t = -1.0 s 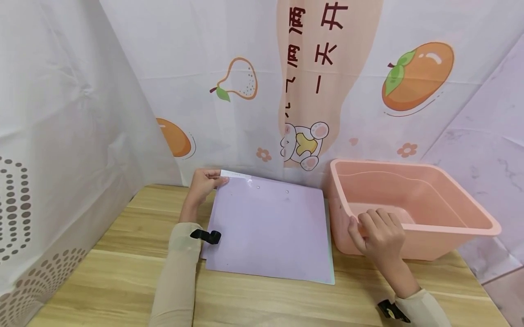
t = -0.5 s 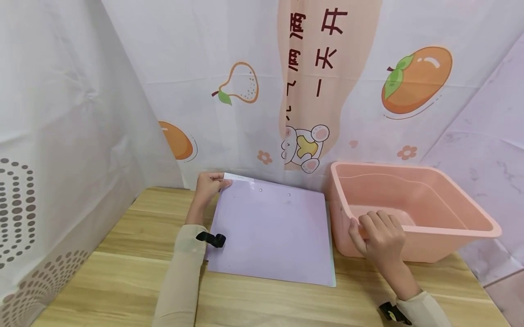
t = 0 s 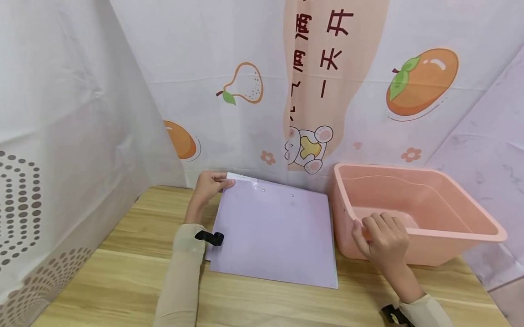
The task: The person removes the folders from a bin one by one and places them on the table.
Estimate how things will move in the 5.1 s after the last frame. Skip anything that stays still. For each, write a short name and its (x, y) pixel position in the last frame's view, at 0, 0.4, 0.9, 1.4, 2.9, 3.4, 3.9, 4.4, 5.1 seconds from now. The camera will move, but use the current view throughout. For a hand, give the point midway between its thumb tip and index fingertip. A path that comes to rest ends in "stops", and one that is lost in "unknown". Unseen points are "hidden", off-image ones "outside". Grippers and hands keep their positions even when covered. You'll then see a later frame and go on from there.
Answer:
left hand: (230, 180) (230, 182) (229, 182) (228, 182) (229, 187) (229, 188) (230, 190) stops

